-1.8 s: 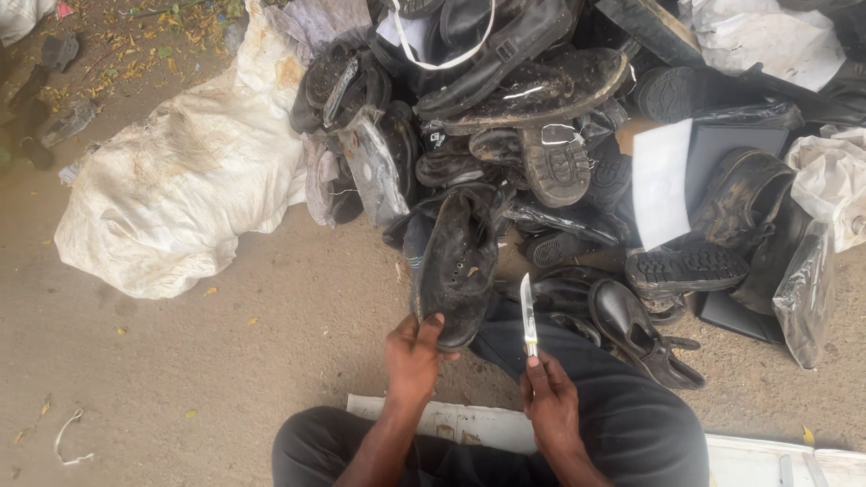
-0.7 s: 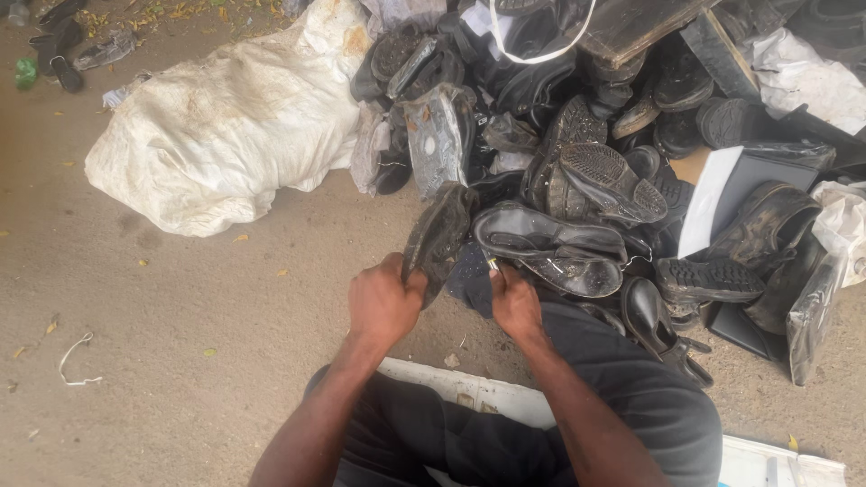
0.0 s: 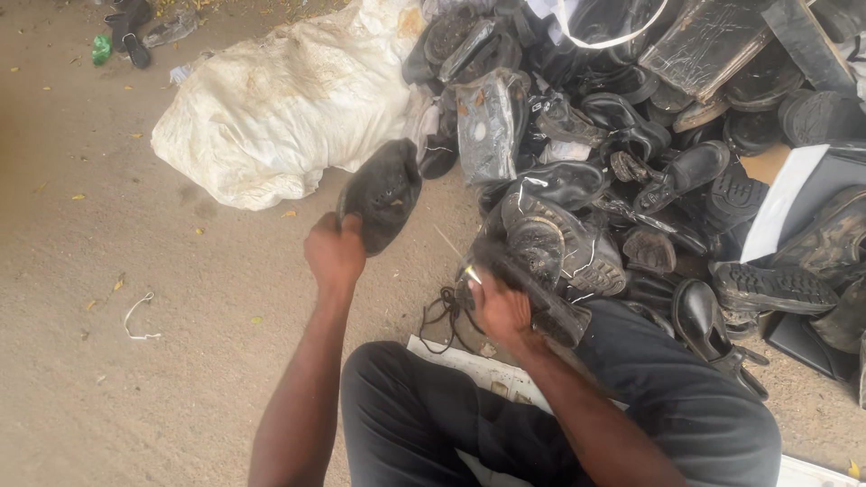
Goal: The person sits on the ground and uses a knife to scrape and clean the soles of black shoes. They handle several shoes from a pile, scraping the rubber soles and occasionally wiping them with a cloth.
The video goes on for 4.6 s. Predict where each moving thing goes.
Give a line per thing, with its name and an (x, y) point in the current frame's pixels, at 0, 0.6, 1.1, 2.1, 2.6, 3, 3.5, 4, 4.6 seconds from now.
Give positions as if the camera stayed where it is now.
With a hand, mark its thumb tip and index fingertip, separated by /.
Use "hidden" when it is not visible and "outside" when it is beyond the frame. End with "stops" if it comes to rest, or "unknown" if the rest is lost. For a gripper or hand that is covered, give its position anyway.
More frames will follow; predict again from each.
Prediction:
knife with yellow-collared handle: (463, 262) (635, 173) (697, 216) (575, 296) (514, 336) (493, 345) (488, 344) (446, 325) (441, 332)
black leather shoe with stitched sole: (379, 198) (390, 267) (390, 267) (407, 283) (425, 287) (444, 310) (441, 298) (437, 308) (433, 307)
tied bunch of dirty black shoes: (544, 260) (545, 254) (585, 234) (630, 184) stops
left hand: (355, 219)/(349, 233) (508, 282)/(460, 233) (560, 240)/(537, 224) (416, 291)/(392, 295) (410, 288)/(412, 277) (455, 328)/(440, 312) (434, 323)/(432, 316) (439, 331)/(438, 332) (430, 328)/(430, 324)
right hand: (472, 283)/(475, 265) (622, 205)/(625, 196) (673, 241)/(681, 234) (580, 327)/(579, 315) (523, 356)/(527, 346) (507, 370)/(511, 356) (502, 367)/(506, 349) (457, 345)/(461, 328) (453, 359)/(458, 343)

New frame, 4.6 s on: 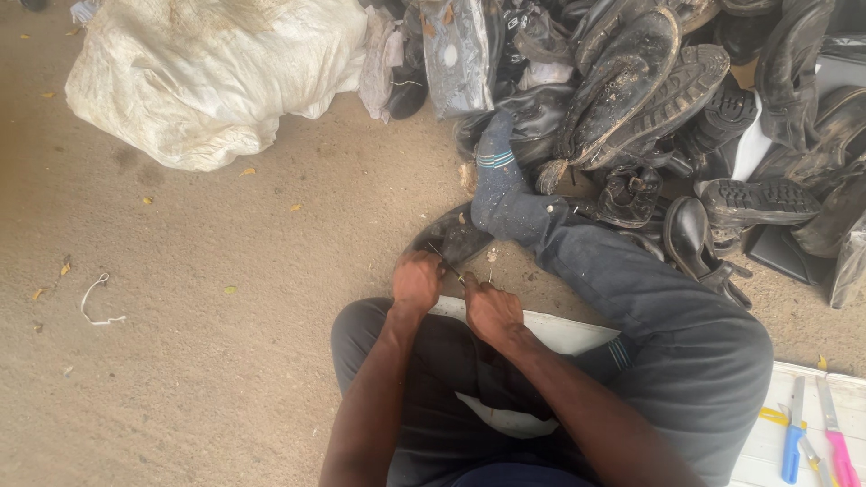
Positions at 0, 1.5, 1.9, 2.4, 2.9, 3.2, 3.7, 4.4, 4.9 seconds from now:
knife with yellow-collared handle: (453, 271) (429, 301) (431, 313) (486, 314) (502, 292) (492, 281) (486, 290) (461, 287) (485, 293)
black leather shoe with stitched sole: (447, 243) (443, 250) (444, 256) (453, 255) (443, 224) stops
left hand: (440, 269)/(439, 264) (436, 267)/(432, 258) (430, 279)/(432, 269) (446, 301)/(444, 297) (478, 269)/(476, 262) (479, 265)/(473, 256) (476, 260)/(472, 255) (451, 229)/(450, 227) (457, 263)/(454, 258)
right hand: (470, 296)/(472, 279) (433, 316)/(430, 326) (439, 332)/(435, 341) (483, 317)/(479, 320) (509, 303)/(506, 300) (501, 290)/(499, 292) (489, 304)/(483, 306) (461, 297)/(461, 298) (488, 304)/(485, 305)

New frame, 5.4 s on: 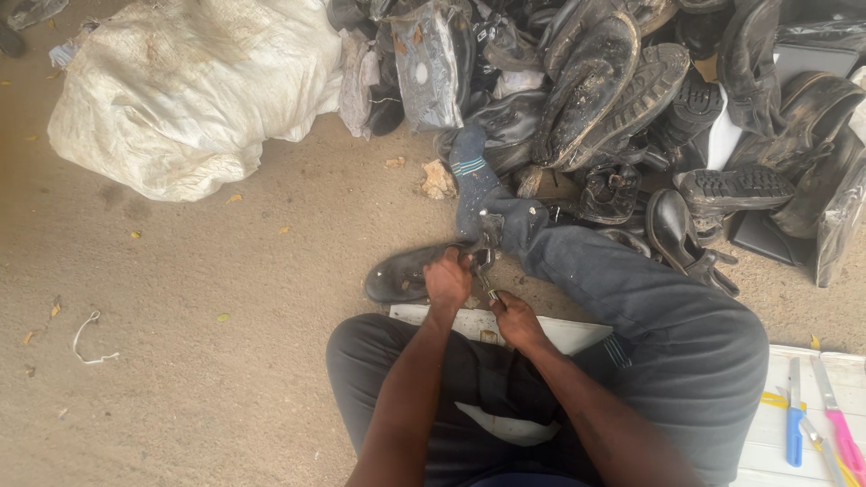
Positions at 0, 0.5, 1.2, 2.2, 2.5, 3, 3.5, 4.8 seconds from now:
knife with yellow-collared handle: (490, 291) (473, 299) (459, 307) (487, 291) (484, 281) (481, 313) (471, 337) (488, 287)
black leather shoe with stitched sole: (422, 273) (426, 272) (428, 270) (432, 266) (457, 278) (461, 278) (457, 279) (447, 273)
left hand: (470, 256)/(459, 259) (461, 247)/(456, 252) (429, 237)/(430, 244) (461, 265)/(441, 256) (480, 282)/(467, 269) (474, 279)/(464, 276) (467, 282)/(461, 274) (459, 247)/(435, 247)
right hand: (493, 300)/(494, 301) (474, 308)/(475, 308) (462, 315)/(464, 321) (487, 294)/(488, 292) (490, 292)/(491, 289) (481, 323)/(485, 322) (475, 352)/(482, 359) (495, 296)/(499, 304)

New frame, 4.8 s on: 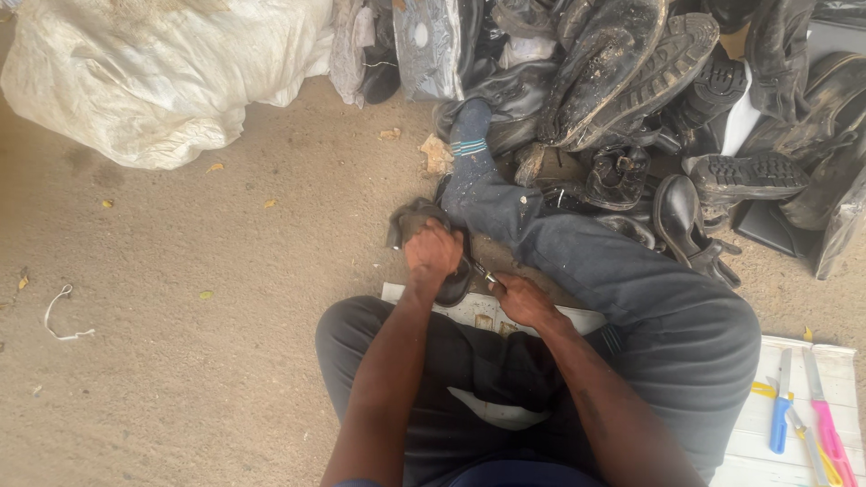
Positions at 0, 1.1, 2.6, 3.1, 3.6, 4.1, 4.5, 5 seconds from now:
knife with yellow-collared handle: (484, 273) (477, 325) (442, 222) (444, 229) (447, 243) (453, 249) (460, 286) (480, 326)
black leather shoe with stitched sole: (442, 257) (462, 250) (462, 246) (463, 246) (463, 249) (462, 248) (464, 241) (467, 248)
left hand: (456, 230)/(431, 229) (430, 226)/(431, 231) (434, 229)/(424, 228) (433, 234)/(424, 231) (431, 237)/(422, 232) (425, 237)/(412, 236) (419, 239)/(410, 238) (388, 247)/(381, 250)
right hand: (492, 283)/(495, 291) (476, 339)/(470, 344) (456, 244)/(458, 236) (460, 251)/(460, 246) (464, 261)/(463, 254) (463, 259)/(464, 254) (469, 289)/(468, 286) (487, 327)/(482, 322)

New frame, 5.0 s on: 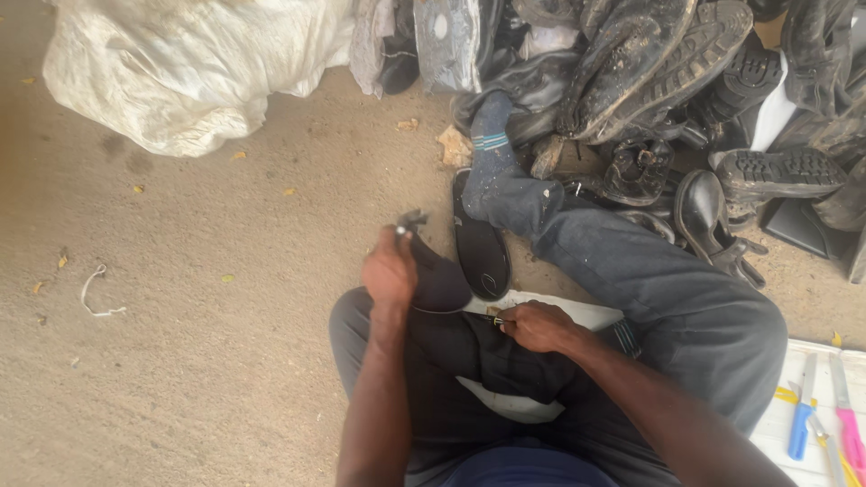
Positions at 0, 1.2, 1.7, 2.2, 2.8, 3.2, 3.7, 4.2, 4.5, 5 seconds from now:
knife with yellow-collared handle: (490, 317) (528, 288) (521, 281) (531, 289) (510, 282) (516, 263) (539, 264) (565, 264) (672, 212) outside
black leather shoe with stitched sole: (480, 239) (482, 246) (482, 244) (485, 245) (483, 245) (491, 251) (497, 232) stops
dark grey insole: hidden hidden hidden hidden hidden hidden (511, 247) (544, 237) (652, 227) (857, 352)
black leather shoe upper: (433, 273) (445, 264) (449, 265) (448, 265) (448, 265) (408, 283) (406, 335) (440, 332) (462, 277) (446, 271)
left hand: (403, 237)/(396, 240) (491, 293)/(477, 248) (488, 272)/(474, 239) (485, 272)/(471, 241) (493, 281)/(472, 238) (416, 279)/(412, 250) (478, 297)/(469, 269) (481, 273)/(474, 274) (439, 260)/(435, 260) (412, 266)/(421, 242)
right hand: (497, 318)/(492, 312) (546, 304)/(547, 301) (536, 295)/(533, 290) (542, 303)/(548, 298) (521, 295)/(514, 296) (526, 288)/(525, 278) (497, 276)/(502, 262) (538, 273)/(548, 257) (653, 254)/(668, 253) (862, 349)/outside

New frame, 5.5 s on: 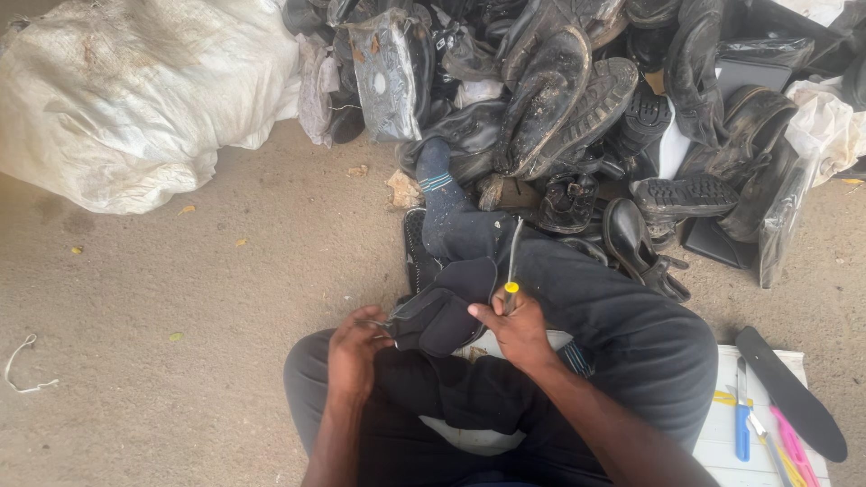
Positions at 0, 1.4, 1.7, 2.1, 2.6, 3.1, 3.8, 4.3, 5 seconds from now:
knife with yellow-collared handle: (513, 271) (582, 254) (554, 235) (575, 235) (556, 246) (503, 264) (476, 295) (441, 297) (437, 308)
black leather shoe with stitched sole: (419, 254) (340, 319) hidden hidden hidden hidden hidden hidden hidden
small brown-black shoe: (509, 193) (509, 193) (509, 193) (498, 178) (403, 277) (411, 272) (418, 259) (419, 267) (414, 269)
left hand: (374, 327)/(381, 310) (324, 293)/(323, 285) (310, 107)/(272, 87) (496, 188)/(477, 177) (442, 251)/(421, 240) (392, 288)/(382, 276) (414, 275)/(410, 269) (411, 290)/(408, 282) (405, 285)/(403, 282)
right hand: (480, 307)/(509, 315) (569, 276)/(558, 292) (536, 255)/(531, 272) (552, 253)/(545, 269) (537, 264)/(536, 278) (512, 290)/(511, 312) (488, 318)/(494, 311) (457, 319)/(452, 294) (460, 338)/(457, 311)

